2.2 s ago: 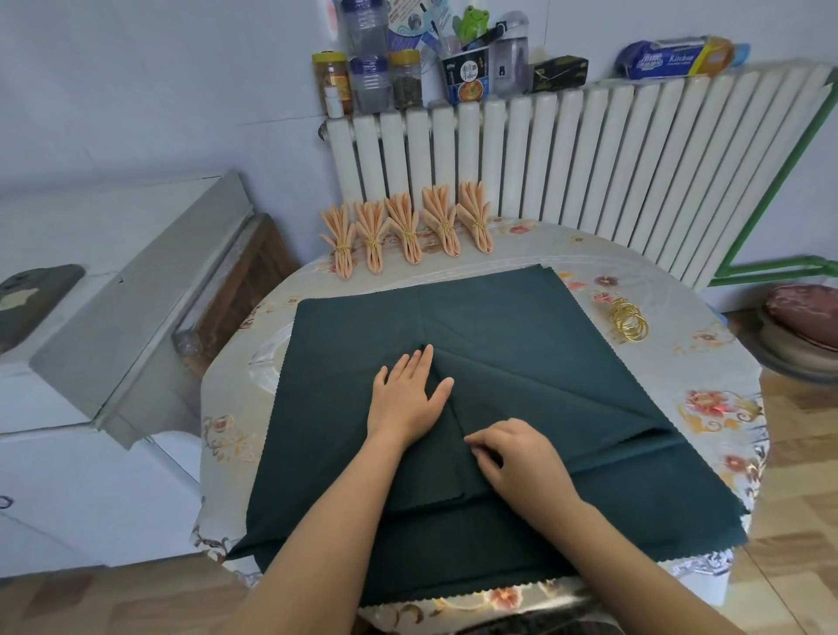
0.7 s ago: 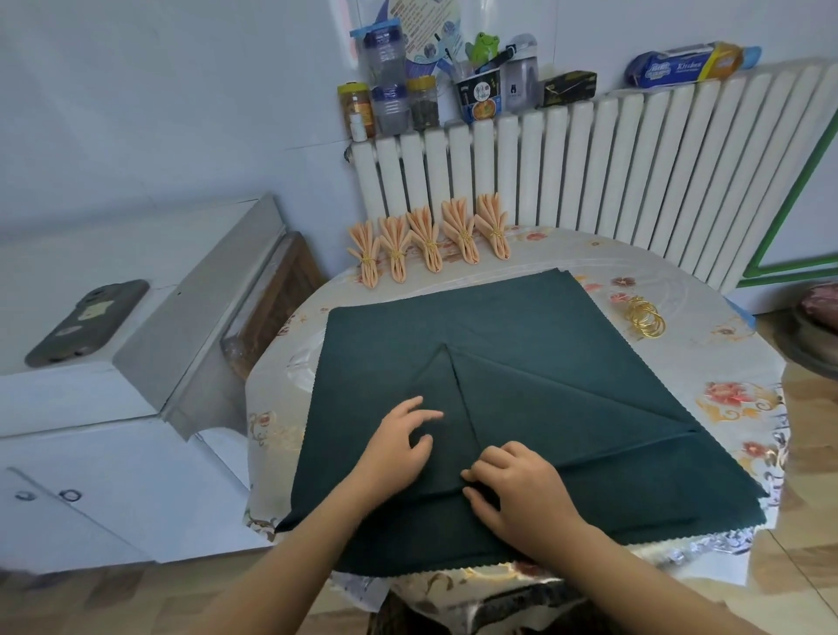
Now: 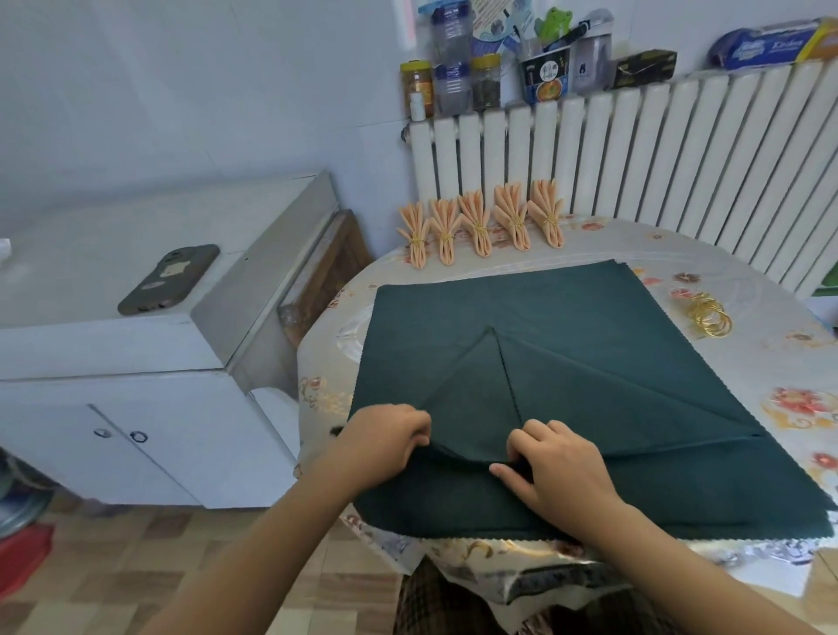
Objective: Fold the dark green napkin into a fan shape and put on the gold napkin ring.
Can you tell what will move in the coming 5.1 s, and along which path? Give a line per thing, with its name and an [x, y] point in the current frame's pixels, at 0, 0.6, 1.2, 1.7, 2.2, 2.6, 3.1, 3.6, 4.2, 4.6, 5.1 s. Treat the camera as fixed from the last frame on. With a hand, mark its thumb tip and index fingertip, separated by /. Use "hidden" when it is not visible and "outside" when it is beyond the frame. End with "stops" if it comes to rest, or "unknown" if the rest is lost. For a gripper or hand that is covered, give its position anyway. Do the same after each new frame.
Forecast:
dark green napkin: [513, 403] [542, 393] [552, 394] [556, 392] [553, 392] [551, 396] [548, 392] [527, 400] [508, 391] stops
left hand: [426, 423]/[427, 426] [494, 364]/[492, 334] [478, 347]/[488, 325] [489, 364]/[492, 341] [517, 455]/[536, 428] [544, 450]/[537, 436] [565, 449]/[547, 443] [544, 467]/[526, 467] [535, 452]/[528, 407] [536, 449]/[530, 411] [506, 442]/[525, 416]
right hand: [495, 472]/[521, 467] [508, 454]/[535, 454] [510, 455]/[535, 451] [511, 458]/[521, 451] [525, 462]/[531, 465] [586, 447]/[577, 442] [590, 471]/[596, 462] [596, 363]/[595, 356] [518, 364]/[522, 320] [531, 360]/[524, 340] [519, 469]/[518, 460]

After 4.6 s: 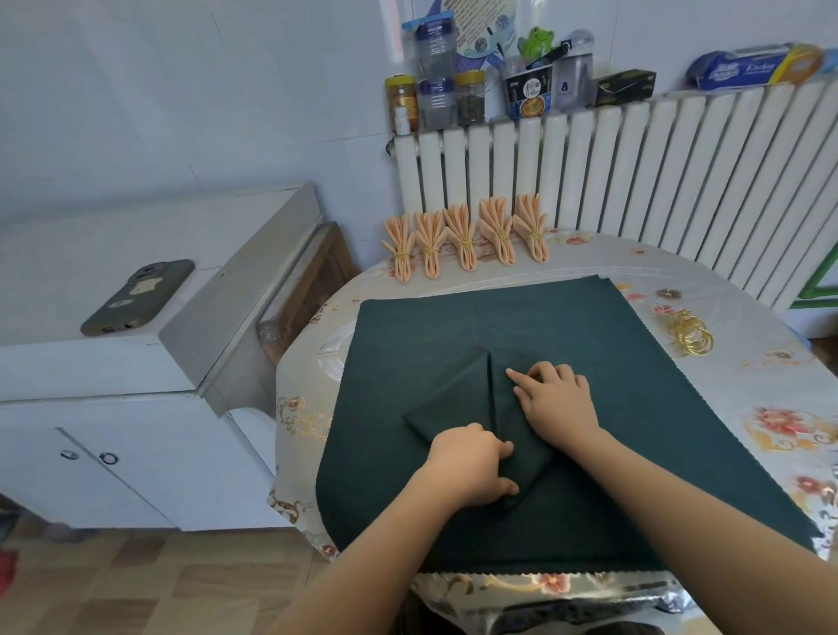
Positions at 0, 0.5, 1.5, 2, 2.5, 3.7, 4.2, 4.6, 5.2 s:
dark green napkin: [492, 416] [496, 417] [499, 441] [504, 453] [498, 455] [502, 436] [506, 442] [510, 455] [523, 453]
left hand: [519, 475]/[513, 434] [489, 468]/[509, 440] [530, 470]/[536, 433] [483, 451]/[490, 422] [473, 456]/[474, 459] [460, 431]/[482, 416] [534, 424]/[557, 412] [536, 425]/[549, 413] [512, 442]/[535, 429]
right hand: [514, 380]/[508, 359] [501, 499]/[501, 488] [561, 491]/[540, 468] [563, 486]/[533, 480] [548, 503]/[549, 498] [556, 486]/[534, 466] [525, 479]/[538, 487] [526, 483]/[536, 486] [550, 480]/[550, 454]

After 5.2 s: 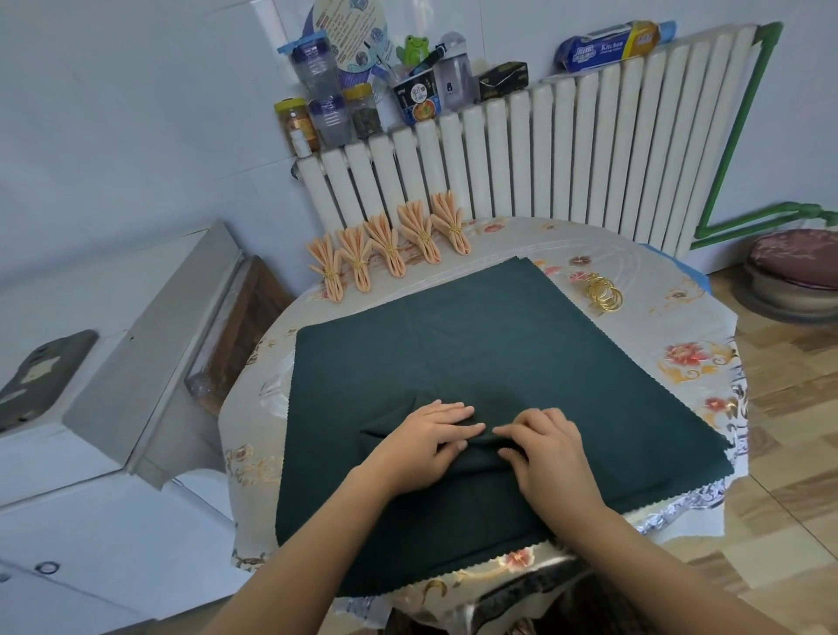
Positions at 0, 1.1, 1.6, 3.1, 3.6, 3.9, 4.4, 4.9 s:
dark green napkin: [474, 443] [476, 448] [474, 441] [439, 446] [452, 448] [458, 446] [458, 426] [481, 378]
left hand: [462, 434]/[482, 416] [465, 450]/[463, 438] [465, 449]/[467, 414] [413, 461]/[386, 455] [438, 456]/[442, 429] [442, 457]/[439, 431] [436, 426]/[429, 423] [478, 366]/[472, 355]
right hand: [504, 461]/[497, 436] [483, 447]/[500, 442] [487, 446]/[501, 429] [487, 432]/[473, 425] [487, 457]/[478, 443] [488, 456]/[492, 448] [487, 457]/[489, 419] [519, 391]/[520, 377]

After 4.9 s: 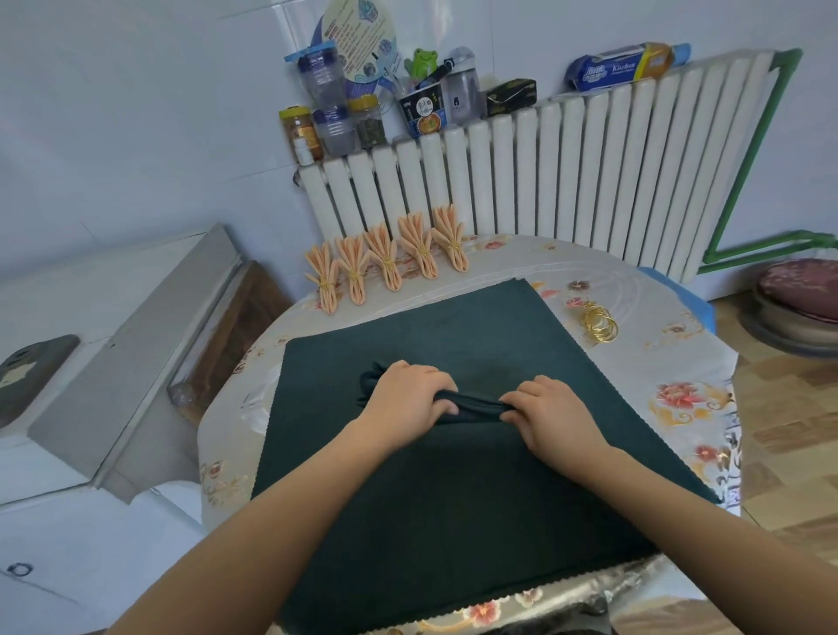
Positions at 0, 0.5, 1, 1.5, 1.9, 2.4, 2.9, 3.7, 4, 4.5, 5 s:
dark green napkin: [465, 406] [495, 344] [497, 346] [480, 383] [452, 421] [438, 449] [440, 470] [448, 411] [460, 323] [460, 281] [490, 244]
gold leaf napkin ring: hidden [604, 325] [603, 324] [560, 384] [512, 417] [467, 445] [459, 486] [461, 427] [468, 337] [464, 292] [494, 251]
left hand: [462, 394]/[458, 382] [496, 332]/[489, 329] [495, 337]/[488, 330] [468, 376]/[466, 371] [443, 411]/[444, 397] [450, 439]/[458, 427] [442, 464]/[459, 452] [424, 401]/[432, 407] [436, 320]/[443, 324] [441, 283]/[450, 287] [476, 248]/[477, 250]
right hand: [504, 422]/[506, 407] [588, 327]/[621, 314] [595, 331]/[619, 322] [545, 412]/[555, 381] [502, 450]/[506, 413] [454, 474]/[467, 430] [433, 503]/[465, 465] [468, 402]/[465, 411] [475, 319]/[470, 328] [476, 277]/[472, 286] [502, 238]/[499, 244]

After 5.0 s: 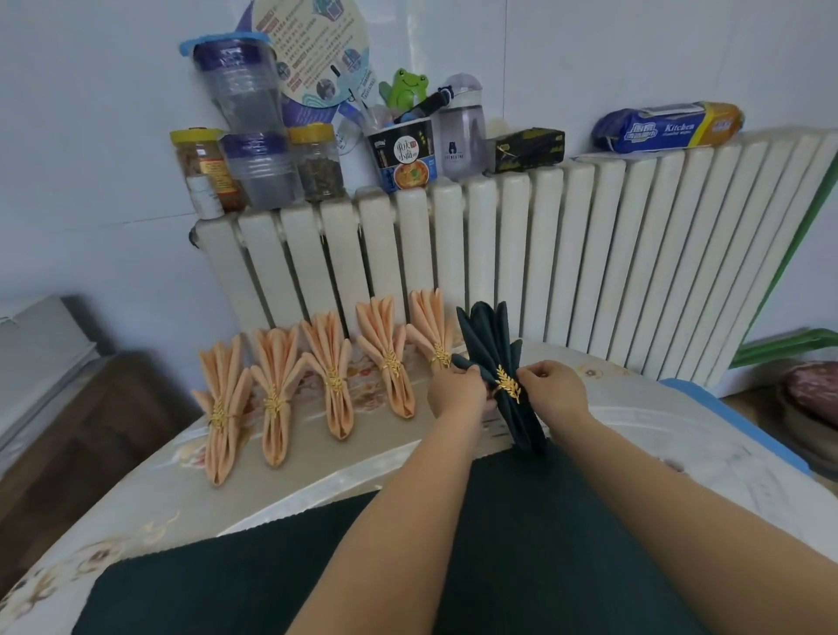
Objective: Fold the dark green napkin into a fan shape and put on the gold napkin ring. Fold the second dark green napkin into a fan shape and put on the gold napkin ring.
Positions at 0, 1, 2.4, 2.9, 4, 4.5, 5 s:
dark green napkin: [491, 576] [491, 576] outside outside outside outside outside
left hand: [476, 371]/[477, 373] [485, 509]/[496, 509] unknown
right hand: [522, 365]/[517, 373] [567, 495]/[548, 475] unknown

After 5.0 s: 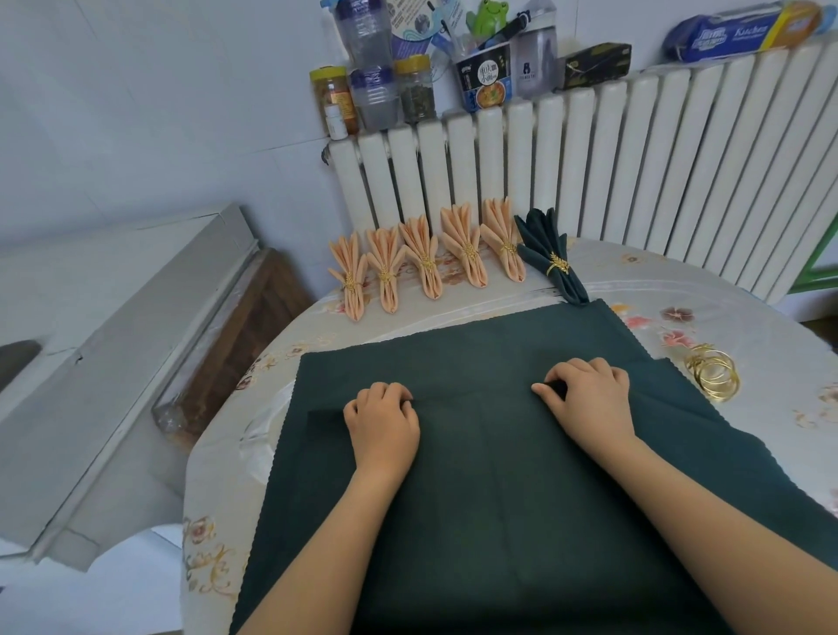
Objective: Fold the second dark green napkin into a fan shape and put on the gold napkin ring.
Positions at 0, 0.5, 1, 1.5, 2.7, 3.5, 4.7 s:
dark green napkin: [498, 478] [512, 474] [513, 479] [519, 476] [533, 496] [500, 499] [496, 485]
left hand: [402, 397]/[408, 394] [467, 406]/[461, 400] [530, 481]/[501, 418] [533, 480]/[502, 418] [540, 545]/[526, 478] [374, 553]/[372, 493] [362, 428]/[342, 397]
right hand: [537, 380]/[550, 384] [537, 374]/[547, 377] [533, 371]/[547, 372] [625, 362]/[613, 341] [703, 530]/[707, 466] [559, 556]/[558, 488] [457, 580]/[469, 540]

